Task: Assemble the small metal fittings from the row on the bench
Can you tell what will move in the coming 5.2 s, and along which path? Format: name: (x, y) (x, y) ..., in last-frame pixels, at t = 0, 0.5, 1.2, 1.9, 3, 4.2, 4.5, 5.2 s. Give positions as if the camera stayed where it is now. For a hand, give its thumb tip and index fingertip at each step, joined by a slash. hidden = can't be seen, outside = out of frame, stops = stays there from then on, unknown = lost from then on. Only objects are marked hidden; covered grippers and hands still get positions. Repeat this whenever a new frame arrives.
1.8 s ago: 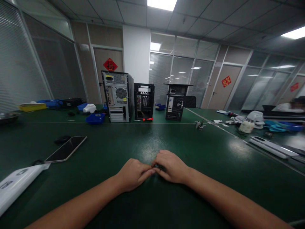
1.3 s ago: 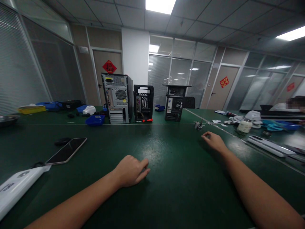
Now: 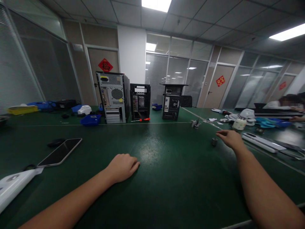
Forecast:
short cylindrical metal fitting: (214, 142) (214, 142) (214, 142) hidden (159, 162) (154, 163) (153, 167) hidden
small silver metal fitting: hidden hidden hidden hidden (141, 166) (148, 167) hidden hidden
left hand: (140, 162)/(133, 169) (140, 162)/(133, 169) (140, 163)/(133, 169) (140, 162)/(133, 169) (146, 166)/(146, 163) (148, 169)/(148, 169) (149, 171)/(145, 177) (146, 167)/(142, 168)
right hand: (217, 135)/(217, 134) (216, 137)/(215, 136) (214, 138)/(215, 139) (211, 138)/(212, 138) (159, 166)/(153, 158) (155, 170)/(150, 164) (150, 173)/(150, 169) (191, 132)/(190, 134)

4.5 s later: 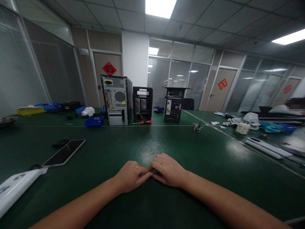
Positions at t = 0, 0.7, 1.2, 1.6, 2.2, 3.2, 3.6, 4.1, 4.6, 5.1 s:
short cylindrical metal fitting: (154, 170) hidden hidden (212, 144) (212, 143) (213, 142) (214, 142) (214, 141) (184, 139) (169, 150)
left hand: (151, 174)/(146, 180) (148, 170)/(143, 171) (148, 170)/(141, 175) (147, 170)/(141, 175) (148, 170)/(141, 175) (148, 170)/(140, 176) (147, 171)/(140, 177) (148, 171)/(140, 177) (147, 169)/(142, 172) (148, 170)/(145, 172)
right hand: (151, 176)/(152, 172) (193, 136)/(192, 137) (210, 137)/(208, 139) (215, 133)/(215, 131) (214, 140)/(212, 139) (212, 141)/(214, 141) (211, 145)/(214, 141) (210, 144)/(211, 140) (184, 141)/(180, 134) (154, 177)/(145, 170)

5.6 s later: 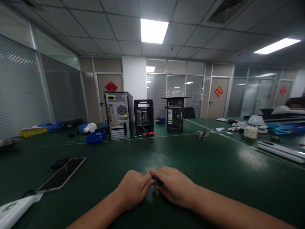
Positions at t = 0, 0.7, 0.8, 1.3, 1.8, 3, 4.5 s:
short cylindrical metal fitting: (157, 181) (158, 185) (159, 185) hidden hidden (221, 152) (221, 152)
left hand: (152, 179)/(149, 185) (157, 187)/(152, 197) (158, 188)/(151, 198) (157, 188)/(147, 193) (152, 184)/(144, 194) stops
right hand: (158, 189)/(149, 172) (158, 189)/(155, 185) (159, 189)/(156, 186) (169, 163)/(168, 163) (213, 147)/(213, 149) (221, 147)/(220, 146) (221, 147)/(219, 145)

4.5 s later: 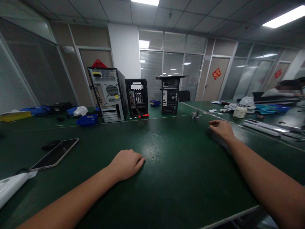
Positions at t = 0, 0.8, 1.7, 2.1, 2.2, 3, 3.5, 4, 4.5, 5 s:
short cylindrical metal fitting: (210, 130) (210, 130) (209, 131) (208, 131) (209, 129) (194, 124) (175, 135) (148, 151) (154, 144) (151, 154)
left hand: (145, 158)/(137, 166) (145, 158)/(137, 166) (144, 158)/(136, 167) (144, 159)/(136, 167) (144, 159)/(136, 167) (145, 157)/(137, 166) (147, 152)/(144, 153) (145, 155)/(142, 161) (143, 155)/(145, 155) (149, 159)/(148, 160)

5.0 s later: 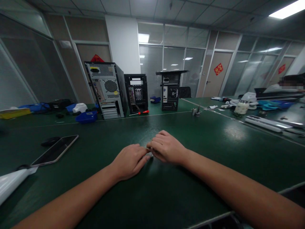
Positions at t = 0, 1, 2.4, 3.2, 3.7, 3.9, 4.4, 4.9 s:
short cylindrical metal fitting: (151, 151) hidden (207, 131) stops
small silver metal fitting: (148, 153) (138, 160) (138, 162) (137, 163) (138, 162) (136, 162) stops
left hand: (148, 156)/(148, 157) (140, 162)/(144, 159) (141, 164)/(144, 161) (139, 166)/(143, 162) stops
right hand: (151, 151)/(149, 148) (210, 122)/(210, 122) (206, 128)/(207, 125) (206, 128)/(207, 126) (206, 127)/(208, 126) stops

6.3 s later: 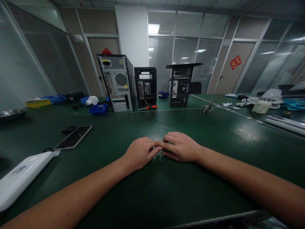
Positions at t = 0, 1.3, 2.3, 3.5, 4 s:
short cylindrical metal fitting: hidden (165, 148) hidden (230, 132) (233, 127)
small silver metal fitting: (155, 148) (161, 149) (153, 156) stops
left hand: (160, 148)/(157, 150) (163, 152)/(159, 155) (159, 157)/(154, 160) (162, 157)/(158, 161) (161, 157)/(157, 160)
right hand: (164, 155)/(153, 146) (164, 152)/(164, 151) (225, 118)/(226, 120) (227, 130)/(224, 128) (231, 123)/(232, 122)

